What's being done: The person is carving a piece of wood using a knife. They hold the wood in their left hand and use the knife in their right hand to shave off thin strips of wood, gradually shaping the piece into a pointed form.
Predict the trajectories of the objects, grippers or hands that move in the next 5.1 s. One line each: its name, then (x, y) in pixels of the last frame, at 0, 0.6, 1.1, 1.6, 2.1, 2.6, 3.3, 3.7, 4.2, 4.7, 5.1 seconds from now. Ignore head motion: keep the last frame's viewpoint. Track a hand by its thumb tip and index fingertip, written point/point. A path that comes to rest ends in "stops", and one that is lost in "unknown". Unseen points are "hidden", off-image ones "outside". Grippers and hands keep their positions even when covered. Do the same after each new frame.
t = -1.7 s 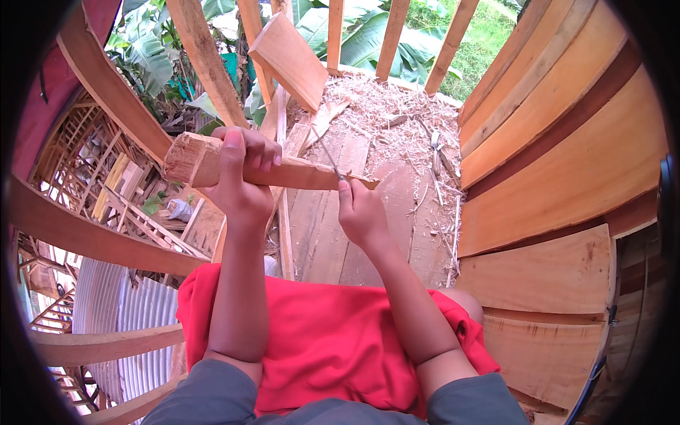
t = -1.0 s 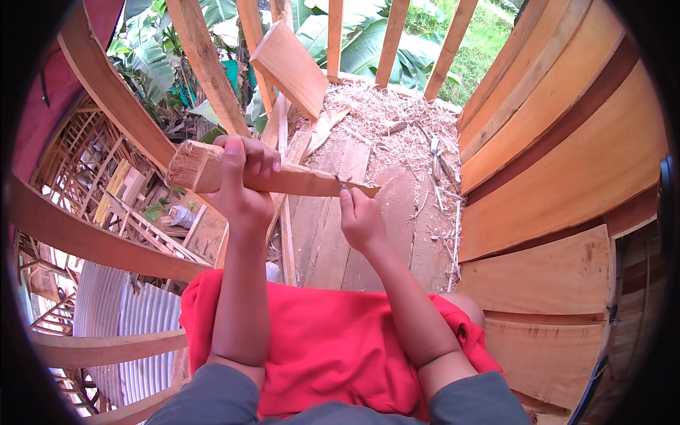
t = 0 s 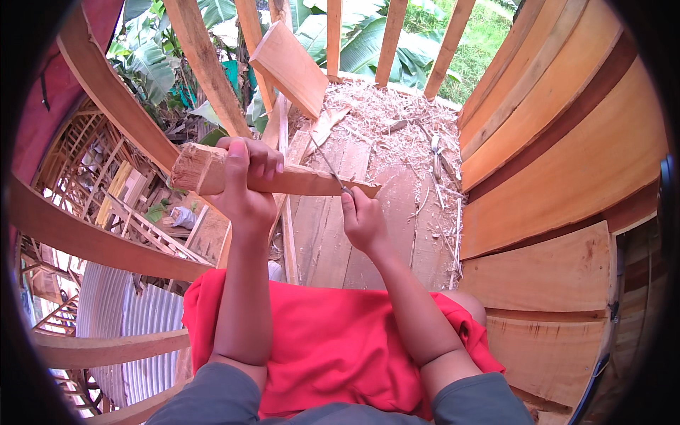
tapered piece of wood: (282, 180) (283, 183) (293, 182) (292, 178) (287, 177) (286, 181) (297, 182) (290, 181) (282, 173) (277, 177) (280, 179)
thin-bladed knife: (335, 175) (335, 176) (352, 169) (368, 176) (364, 174) (354, 172) (374, 176) (374, 184) (356, 172) (344, 175) (352, 175)
left hand: (239, 143)/(243, 153) (246, 148)/(254, 159) (254, 145)/(261, 153) (251, 144)/(257, 154) (246, 141)/(254, 153) (248, 149)/(254, 157) (263, 155)/(268, 165) (254, 155)/(261, 169) (232, 136)/(241, 156) (236, 142)/(245, 157) (246, 149)/(254, 160)
right hand: (351, 191)/(354, 205) (351, 189)/(355, 207) (360, 188)/(363, 208) (369, 190)/(370, 209) (370, 190)/(372, 211) (362, 189)/(363, 210) (372, 191)/(369, 206) (376, 195)/(374, 208) (364, 190)/(365, 208) (353, 193)/(353, 209) (362, 189)/(362, 206)

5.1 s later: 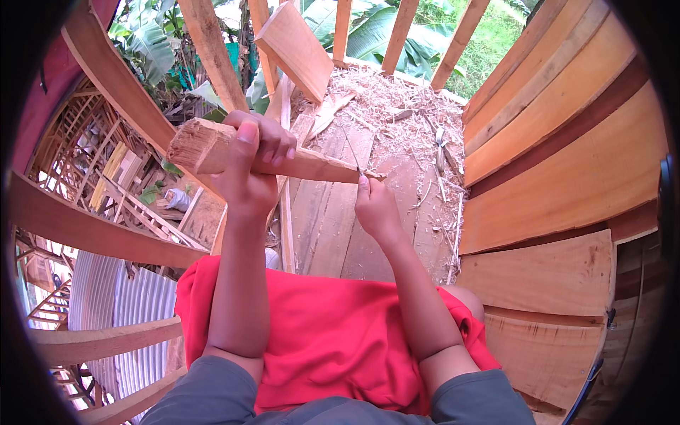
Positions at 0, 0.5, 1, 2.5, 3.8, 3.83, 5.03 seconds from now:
thin-bladed knife: (356, 163) (343, 158) (336, 153) (366, 165) (354, 166) (344, 162) (355, 162)
left hand: (252, 127)/(259, 140) (253, 132)/(262, 146) (260, 143)/(267, 154) (246, 133)/(257, 153) (240, 127)/(249, 147) (237, 128)/(246, 147) (243, 132)/(251, 151)
right hand: (366, 178)/(364, 195) (356, 175)/(353, 194) (353, 174)/(348, 191) (373, 183)/(376, 205) (362, 179)/(362, 202) (359, 180)/(360, 203) (366, 178)/(368, 198)

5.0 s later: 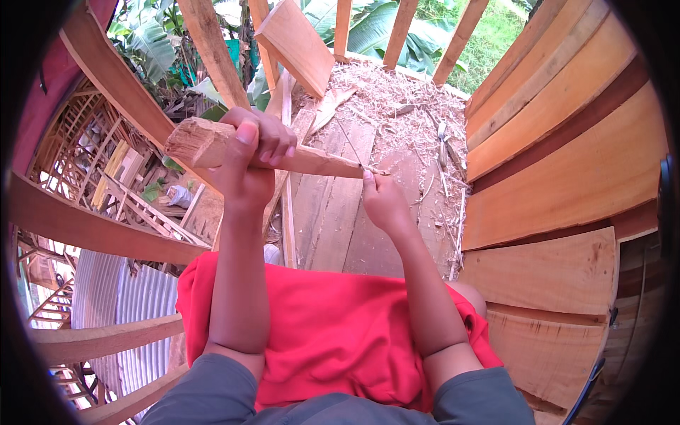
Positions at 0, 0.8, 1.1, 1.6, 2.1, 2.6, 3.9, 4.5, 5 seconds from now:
tapered piece of wood: (287, 157) (290, 161) (289, 169) (286, 159) (278, 155) (281, 158) (282, 158) (272, 150) (279, 153)
thin-bladed knife: (357, 156) (369, 165) (372, 170) (371, 161) (351, 157) (338, 152) (353, 157) (356, 162) (331, 162)
left hand: (242, 126)/(251, 146) (247, 145)/(260, 157) (258, 169)/(263, 177) (253, 138)/(264, 153) (235, 123)/(246, 132) (250, 133)/(257, 149) (268, 143)/(275, 153) (279, 108)/(249, 117) (252, 110)/(227, 129)
right hand: (369, 172)/(370, 193) (380, 179)/(383, 200) (381, 184)/(384, 202) (381, 175)/(383, 196) (363, 175)/(367, 199) (353, 174)/(355, 197) (370, 172)/(373, 196) (365, 177)/(365, 199) (350, 177)/(355, 194)

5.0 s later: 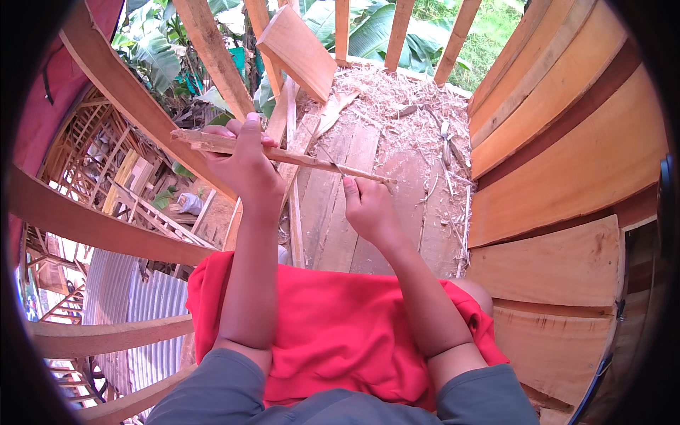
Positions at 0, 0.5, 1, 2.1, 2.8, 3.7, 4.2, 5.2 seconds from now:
tapered piece of wood: (279, 155) (287, 155) (278, 152) (285, 166) (313, 192) (303, 172) (290, 159) (279, 158)
thin-bladed knife: (333, 163) (350, 158) (328, 157) (358, 163) (378, 178) (359, 169) (371, 163) (374, 165)
left hand: (252, 116)/(230, 134) (263, 113)/(236, 132) (246, 111)/(231, 125) (163, 159)/(273, 166) (177, 179)/(304, 203) (161, 176)/(255, 168) (157, 158)/(233, 148) (166, 150)/(242, 160)
right hand: (352, 177)/(357, 194) (358, 180)/(359, 195) (344, 176)/(348, 194) (372, 182)/(377, 204) (386, 194)/(386, 213) (371, 181)/(373, 200) (379, 177)/(377, 196) (381, 179)/(386, 198)

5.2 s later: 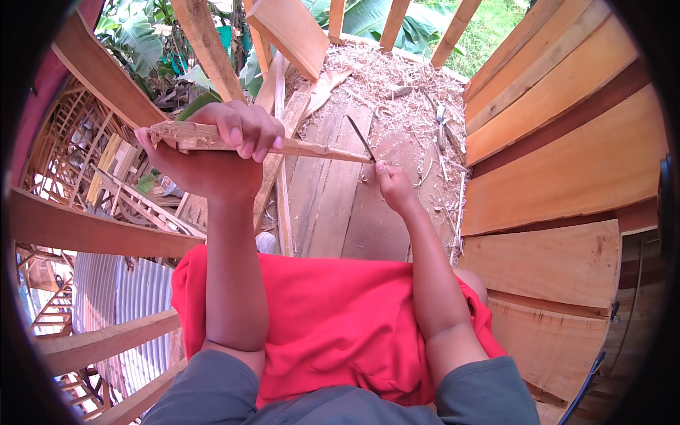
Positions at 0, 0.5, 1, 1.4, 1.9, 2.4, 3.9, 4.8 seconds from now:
tapered piece of wood: (271, 143) (271, 140) (275, 146) (271, 141) (273, 140) (272, 139) (266, 152) (289, 140)
thin-bladed knife: (368, 149) (360, 147) (365, 150) (349, 146) (357, 141) (357, 145) (360, 155) (362, 143)
left hand: (138, 139)/(226, 147) (138, 132)/(212, 128) (140, 139)/(229, 152) (137, 138)/(226, 140) (137, 140)/(225, 131) (136, 139)/(218, 130) (132, 141)/(225, 159) (160, 133)/(246, 143)

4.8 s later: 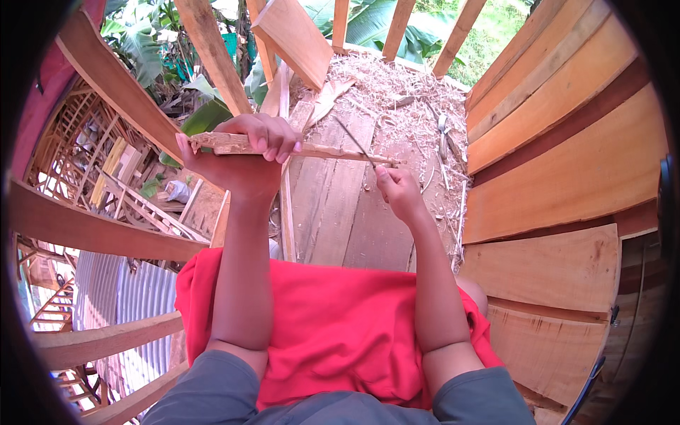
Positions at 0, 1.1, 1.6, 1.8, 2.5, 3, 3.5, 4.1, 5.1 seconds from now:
tapered piece of wood: (293, 150) (287, 163) (282, 156) (281, 159) (272, 161) (281, 154) (279, 159) (278, 153) (269, 155)
thin-bladed knife: (364, 153) (363, 160) (366, 156) (357, 158) (345, 163) (364, 157) (353, 162) (367, 162) (365, 166)
left hand: (170, 140)/(253, 152) (143, 146)/(256, 185) (148, 140)/(241, 175) (147, 138)/(237, 171) (141, 142)/(227, 179) (141, 136)/(238, 167) (143, 138)/(234, 171) (141, 136)/(230, 170) (132, 136)/(222, 159)
right hand: (378, 169)/(385, 191) (371, 177)/(375, 197) (376, 172)/(377, 192) (368, 175)/(367, 194) (358, 177)/(356, 191) (372, 176)/(374, 188) (367, 174)/(367, 187) (376, 181)/(377, 192) (374, 185)/(375, 193)

